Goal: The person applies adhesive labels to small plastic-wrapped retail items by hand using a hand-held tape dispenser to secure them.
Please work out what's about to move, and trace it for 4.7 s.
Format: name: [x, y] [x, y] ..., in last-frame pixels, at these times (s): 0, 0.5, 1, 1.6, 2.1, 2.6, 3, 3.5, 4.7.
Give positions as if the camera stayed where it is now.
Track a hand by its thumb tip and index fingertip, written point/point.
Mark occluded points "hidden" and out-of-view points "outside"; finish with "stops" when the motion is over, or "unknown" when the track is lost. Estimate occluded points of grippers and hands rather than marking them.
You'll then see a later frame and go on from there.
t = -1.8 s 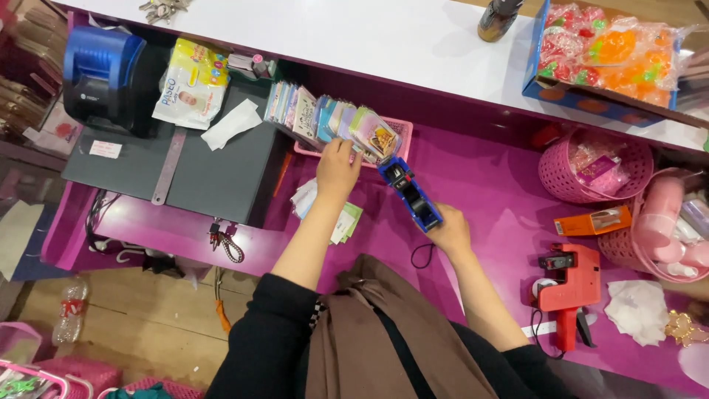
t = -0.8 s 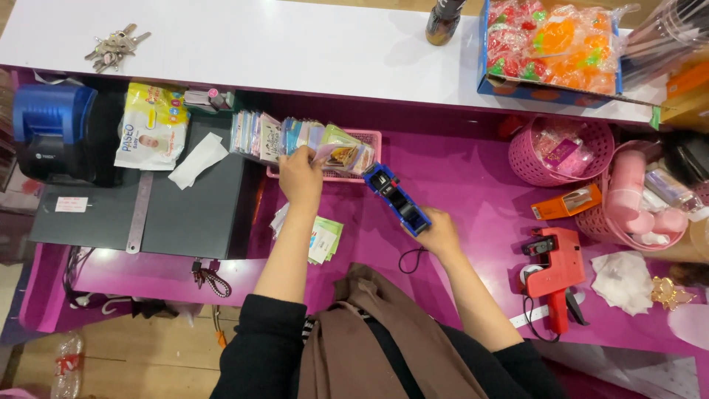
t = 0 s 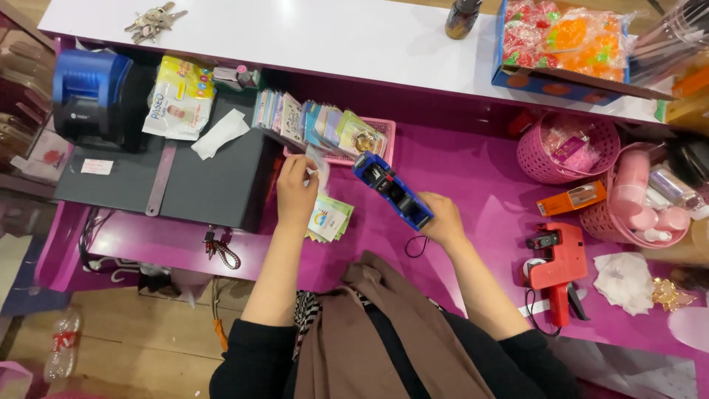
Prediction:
blue price label gun: [393, 191] [378, 211] [373, 225] [373, 215] [379, 211] [397, 197] [405, 193] [405, 194] [398, 196]
pastel plastic-wrapped packet: [317, 168] [318, 186] [327, 187] [309, 199] [321, 207] stops
white plastic-wrapped packet: [361, 136] [361, 136] [361, 136] [361, 136] [361, 136] [361, 136] [365, 138] [363, 137] [327, 171]
left hand: [314, 174]/[312, 170] [304, 174]/[305, 169] [308, 178]/[311, 172] [289, 181]/[292, 176] [306, 206]/[299, 193] [334, 164]/[329, 149] [351, 145]/[346, 129] [350, 148]/[345, 140] [309, 162]/[301, 150]
right hand: [415, 221]/[412, 198] [399, 224]/[398, 208] [395, 215]/[392, 214] [395, 232]/[394, 214] [401, 233]/[399, 211] [415, 221]/[413, 201] [423, 220]/[421, 200] [421, 221]/[420, 201] [416, 217]/[414, 202]

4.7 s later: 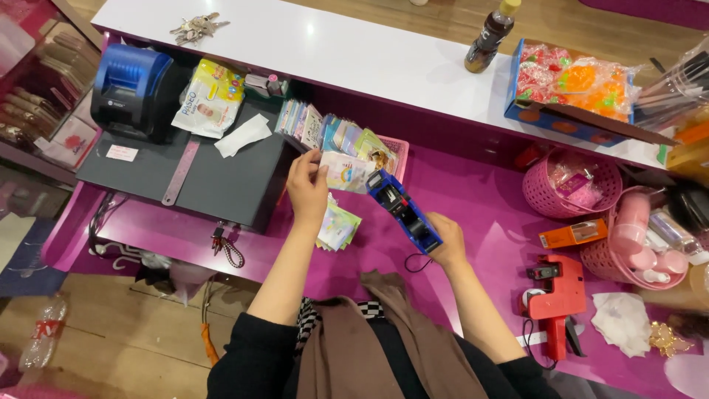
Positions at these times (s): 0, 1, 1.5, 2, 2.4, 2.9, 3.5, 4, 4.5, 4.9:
blue price label gun: [404, 212] [371, 225] [381, 221] [395, 216] [411, 206] [416, 206] [410, 199] [392, 203] [381, 210] [347, 212]
white plastic-wrapped packet: [347, 173] [346, 187] [326, 208] [333, 217] [322, 212] stops
white plastic-wrapped packet: [376, 150] [376, 150] [376, 150] [376, 150] [376, 150] [381, 150] [357, 156] [328, 156] [317, 163] [309, 168]
left hand: [325, 167]/[320, 155] [324, 183]/[328, 176] [306, 189]/[309, 184] [319, 200]/[315, 187] [363, 169]/[359, 160] [368, 160]/[361, 148] [359, 158]/[349, 156] [324, 166]/[312, 147] [308, 161]/[308, 155] [302, 167]/[306, 161]
right hand: [420, 234]/[420, 220] [397, 229]/[394, 221] [406, 246]/[400, 223] [415, 242]/[413, 223] [426, 237]/[427, 219] [430, 236]/[431, 218] [413, 231]/[422, 214] [398, 234]/[405, 215] [386, 226]/[396, 220] [365, 221]/[367, 213]

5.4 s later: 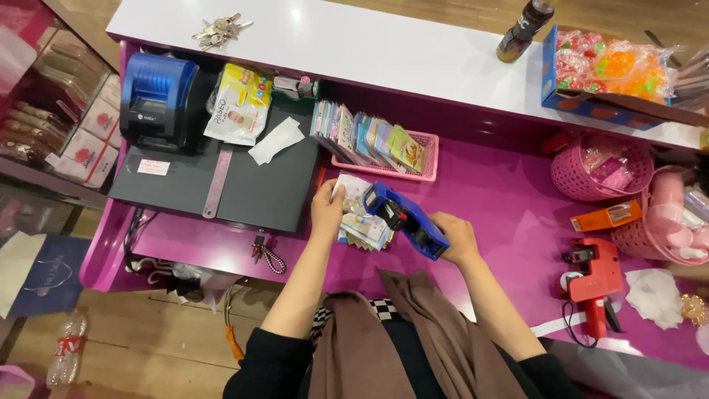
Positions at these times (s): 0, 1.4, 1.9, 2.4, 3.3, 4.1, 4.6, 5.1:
blue price label gun: [405, 221] [457, 201] [464, 187] [458, 185] [436, 204] [400, 216] [422, 213] [436, 209]
white plastic-wrapped packet: [354, 196] [367, 210] [367, 210] [367, 210] [367, 210] [367, 210] hidden hidden
green plastic-wrapped packet: [407, 149] [410, 150] [414, 147] [414, 140] [393, 166] [375, 186] [371, 217] [385, 222]
left hand: [342, 186]/[345, 182] [398, 160]/[394, 149] [401, 156]/[395, 150] [395, 159]/[396, 155] [373, 164]/[365, 152] [348, 176]/[348, 171] [351, 205]/[345, 193] [371, 195]/[366, 181]
right hand: [424, 233]/[423, 221] [463, 230]/[469, 217] [477, 219]/[479, 202] [469, 214]/[473, 199] [440, 227]/[446, 216] [416, 232]/[416, 222] [430, 243]/[440, 234] [442, 238]/[456, 235]

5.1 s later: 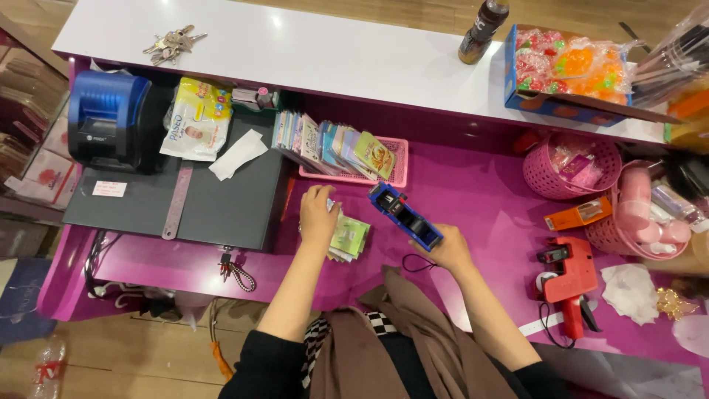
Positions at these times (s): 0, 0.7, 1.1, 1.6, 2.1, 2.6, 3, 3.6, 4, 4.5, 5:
blue price label gun: [405, 216] [439, 198] [438, 194] [435, 197] [439, 199] [416, 211] [391, 234] [359, 241] [384, 221] [381, 220] [411, 201]
green plastic-wrapped packet: [374, 155] [380, 155] [379, 157] [378, 157] [365, 166] [344, 179] [335, 199] [330, 206] [327, 225] [343, 233] [342, 236]
left hand: [339, 205]/[333, 190] [379, 167]/[369, 150] [375, 166]/[363, 152] [370, 169]/[360, 158] [354, 165]/[351, 162] [336, 190]/[322, 179] [315, 193]/[313, 186] [303, 199]/[309, 193] [295, 205]/[294, 193] [322, 225]/[319, 212] [357, 166]/[351, 154]
right hand: [413, 246]/[427, 241] [437, 228]/[450, 227] [437, 224]/[447, 221] [435, 228]/[448, 228] [437, 230]/[450, 228] [416, 240]/[429, 235] [405, 239]/[407, 238] [380, 246]/[379, 237] [402, 240]/[399, 226] [398, 247]/[396, 225] [418, 233]/[427, 218]

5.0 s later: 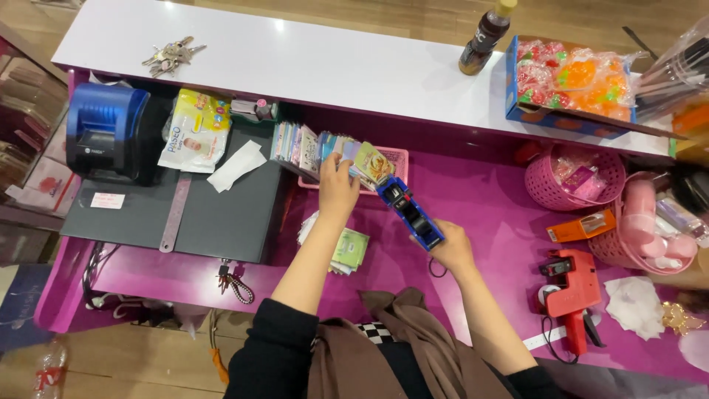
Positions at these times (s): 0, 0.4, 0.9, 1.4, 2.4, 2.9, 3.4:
blue price label gun: [411, 213] [432, 201] [425, 204] [428, 209] [374, 243] [360, 242] [391, 224]
green plastic-wrapped packet: [373, 164] [377, 167] [378, 170] [367, 181] [320, 212] [331, 212] [338, 241]
left hand: [357, 177]/[350, 165] [374, 173]/[363, 154] [376, 178]/[367, 162] [363, 185]/[365, 179] [298, 213]/[293, 207] [301, 209]/[305, 205] [308, 229]/[305, 214]
right hand: [418, 245]/[427, 230] [434, 233]/[446, 225] [434, 237]/[438, 220] [430, 241]/[443, 232] [380, 266]/[389, 257] [378, 261]/[380, 243] [413, 253]/[410, 231]

